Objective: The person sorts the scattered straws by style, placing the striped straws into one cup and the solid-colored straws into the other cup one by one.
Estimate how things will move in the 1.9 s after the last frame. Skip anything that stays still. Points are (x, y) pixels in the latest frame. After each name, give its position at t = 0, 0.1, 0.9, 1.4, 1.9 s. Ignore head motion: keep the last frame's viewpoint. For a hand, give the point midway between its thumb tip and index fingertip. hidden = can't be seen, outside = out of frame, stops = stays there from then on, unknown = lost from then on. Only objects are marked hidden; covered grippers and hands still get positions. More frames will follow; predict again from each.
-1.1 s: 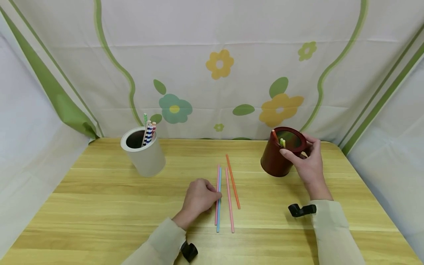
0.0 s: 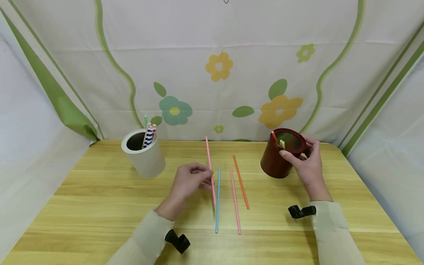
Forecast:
pink straw: (211, 171) (209, 158) (224, 129) (228, 128) (234, 126)
left hand: (211, 173) (209, 162) (228, 136) (233, 130) (240, 128)

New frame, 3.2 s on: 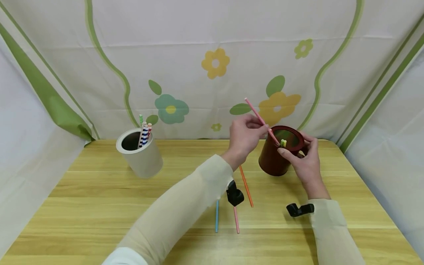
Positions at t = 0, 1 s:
pink straw: (264, 124) (269, 134)
left hand: (269, 125) (275, 137)

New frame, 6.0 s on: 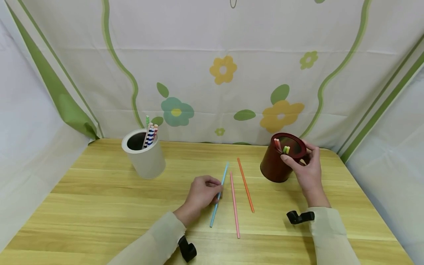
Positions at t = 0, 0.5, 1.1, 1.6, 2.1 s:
blue straw: (219, 195) (219, 187) (220, 168) (225, 152) (235, 134)
left hand: (223, 190) (219, 178) (217, 159) (219, 145) (230, 129)

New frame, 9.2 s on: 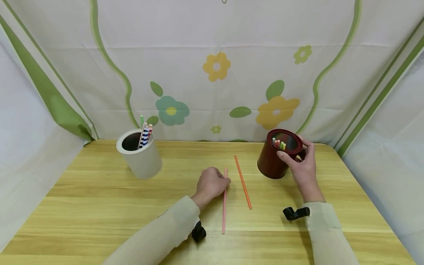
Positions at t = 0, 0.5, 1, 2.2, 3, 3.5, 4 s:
pink straw: (225, 200) (223, 198) (223, 194) (231, 153) (240, 137) (253, 134) (255, 133)
left hand: (227, 184) (224, 178) (221, 176) (221, 143) (234, 127) (248, 126) (251, 123)

